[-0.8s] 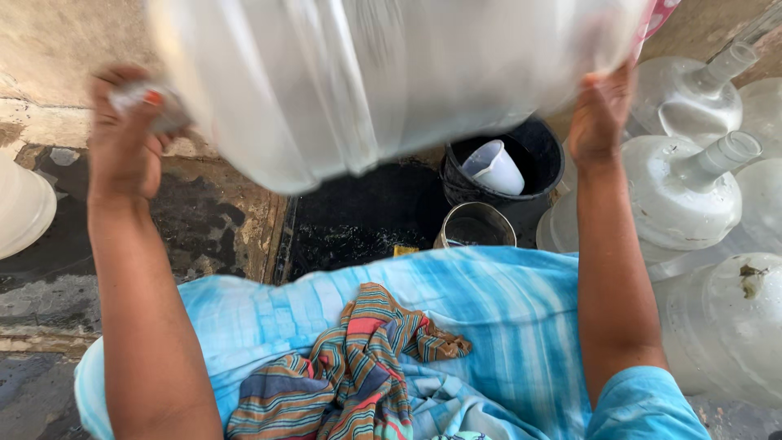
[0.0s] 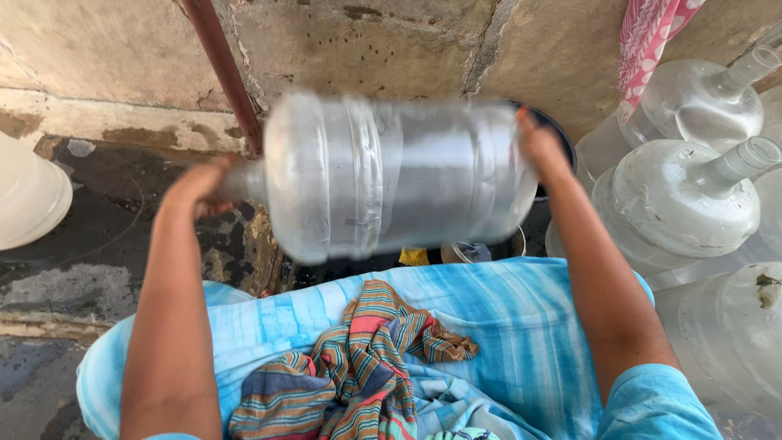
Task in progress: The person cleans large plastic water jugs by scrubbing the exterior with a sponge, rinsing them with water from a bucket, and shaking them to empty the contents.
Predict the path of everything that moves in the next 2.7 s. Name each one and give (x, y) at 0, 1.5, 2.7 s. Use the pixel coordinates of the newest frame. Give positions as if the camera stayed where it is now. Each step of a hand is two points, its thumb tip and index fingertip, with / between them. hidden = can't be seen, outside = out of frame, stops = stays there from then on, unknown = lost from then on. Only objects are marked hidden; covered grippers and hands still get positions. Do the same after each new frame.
large clear plastic water jug: (391, 177) (376, 127) (400, 74)
left hand: (227, 150)/(231, 173) (142, 88)/(189, 126) (147, 93)/(144, 79)
right hand: (524, 110)/(520, 135) (513, 83)/(527, 93) (625, 94)/(617, 60)

